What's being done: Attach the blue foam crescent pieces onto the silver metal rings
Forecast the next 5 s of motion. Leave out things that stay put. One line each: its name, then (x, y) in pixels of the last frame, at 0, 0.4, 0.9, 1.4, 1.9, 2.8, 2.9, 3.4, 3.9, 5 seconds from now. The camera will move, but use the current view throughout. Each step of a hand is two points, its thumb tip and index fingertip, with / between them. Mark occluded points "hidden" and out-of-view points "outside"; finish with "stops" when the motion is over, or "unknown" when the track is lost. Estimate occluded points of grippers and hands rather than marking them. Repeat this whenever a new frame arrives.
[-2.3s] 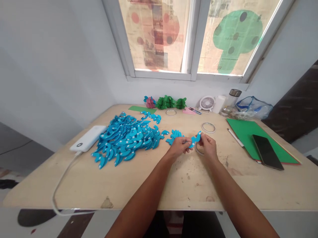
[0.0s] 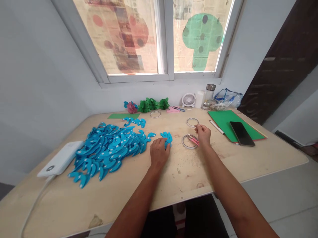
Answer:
pink thread snips: (193, 139) (192, 139) (188, 136) (180, 138) (179, 140) (189, 136) (190, 136) (193, 138) (197, 141) (197, 141)
left hand: (168, 145)/(168, 141) (165, 145)/(168, 142) (165, 144)/(168, 143) (171, 137)/(173, 136) (172, 138)/(174, 139) (169, 137)/(170, 137) (170, 138)/(171, 137) (174, 139)/(175, 139) (175, 140)/(176, 140) (175, 142)/(177, 141)
right hand: (197, 126)/(193, 128) (192, 137)/(193, 137) (188, 139)/(189, 137) (181, 141)/(180, 139) (180, 144)/(179, 140) (189, 138)/(191, 138) (189, 137)/(191, 137) (178, 139)/(176, 141) (179, 140)/(178, 142) (178, 141)/(178, 143)

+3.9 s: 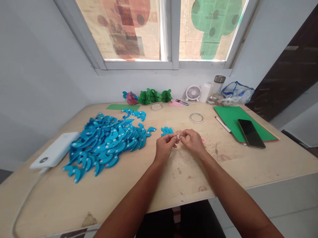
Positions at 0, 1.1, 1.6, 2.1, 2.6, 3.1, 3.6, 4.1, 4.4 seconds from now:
blue foam crescent piece: (171, 141) (171, 141) (171, 141) (171, 135) (172, 134) (171, 133) (178, 139) stops
left hand: (178, 138)/(179, 138) (177, 139)/(179, 139) (170, 135)/(171, 131) (170, 142)/(168, 130) (171, 140)/(170, 128) (170, 139)/(169, 127) (179, 139)/(172, 125) (182, 141)/(173, 124) (178, 138)/(170, 124)
right hand: (181, 137)/(181, 139) (181, 138)/(180, 140) (183, 135)/(181, 136) (183, 135)/(181, 133) (183, 135)/(180, 133) (183, 136)/(180, 132) (182, 133)/(183, 126) stops

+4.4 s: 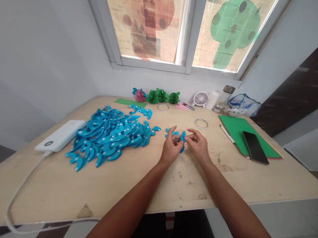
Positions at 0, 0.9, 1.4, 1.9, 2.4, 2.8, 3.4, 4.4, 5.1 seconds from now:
blue foam crescent piece: (182, 141) (178, 146) (177, 147) (176, 145) (179, 146) (179, 147) (180, 147) (180, 147) (181, 144)
left hand: (184, 141)/(177, 127) (181, 137)/(173, 127) (180, 137)/(173, 128) (178, 138)/(170, 127) (179, 139)/(174, 127) (180, 140)/(174, 127) (180, 140)/(174, 127) (180, 140)/(176, 129) (180, 140)/(177, 129)
right hand: (185, 138)/(187, 131) (184, 141)/(185, 131) (183, 142)/(184, 133) (185, 139)/(184, 135) (183, 140)/(181, 141) (183, 140)/(182, 141) (184, 139)/(182, 142) (183, 139)/(183, 143) (185, 139)/(186, 134)

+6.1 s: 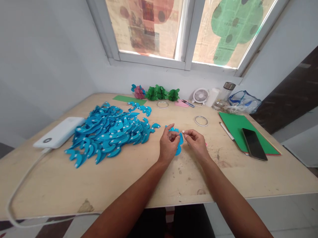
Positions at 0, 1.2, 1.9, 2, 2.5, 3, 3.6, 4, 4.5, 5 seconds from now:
left hand: (179, 137)/(174, 125) (180, 137)/(174, 125) (179, 137)/(173, 125) (179, 137)/(172, 125) (177, 135)/(170, 125) (180, 137)/(173, 126) (183, 136)/(174, 127) (184, 138)/(175, 126) stops

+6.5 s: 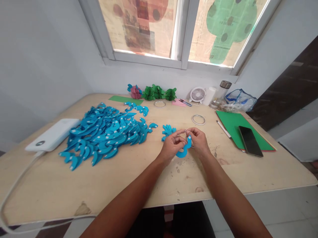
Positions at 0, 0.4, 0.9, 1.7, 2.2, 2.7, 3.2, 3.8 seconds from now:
blue foam crescent piece: (185, 148) (184, 146) (183, 144) (177, 138) (180, 137) (180, 135) stops
left hand: (188, 143)/(186, 131) (186, 141)/(186, 131) (184, 139)/(183, 130) (177, 134)/(172, 125) (181, 136)/(180, 138) (179, 134)/(178, 134) stops
right hand: (186, 131)/(187, 133) (185, 132)/(187, 134) (184, 132)/(186, 134) (179, 138)/(180, 139) (182, 135)/(183, 136) stops

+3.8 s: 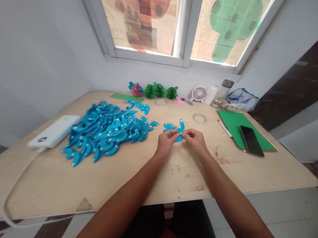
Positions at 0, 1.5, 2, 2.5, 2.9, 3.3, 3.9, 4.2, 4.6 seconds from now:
pink thread snips: hidden (204, 141) (204, 141) (200, 138) (197, 135) (194, 133) (197, 130) (199, 128) (207, 120)
left hand: (182, 134)/(180, 132) (180, 135)/(176, 129) (180, 135)/(177, 129) (181, 136)/(180, 133) (177, 134)/(175, 130) (176, 133)/(173, 129) (177, 135)/(175, 130) (179, 137)/(178, 133) (178, 139)/(181, 136)
right hand: (182, 134)/(183, 135) (182, 134)/(183, 136) (182, 135)/(183, 136) (186, 131)/(185, 134) (195, 130)/(192, 130) (196, 134)/(195, 133) (197, 132)/(197, 128) (198, 129)/(197, 126) (205, 122)/(204, 122)

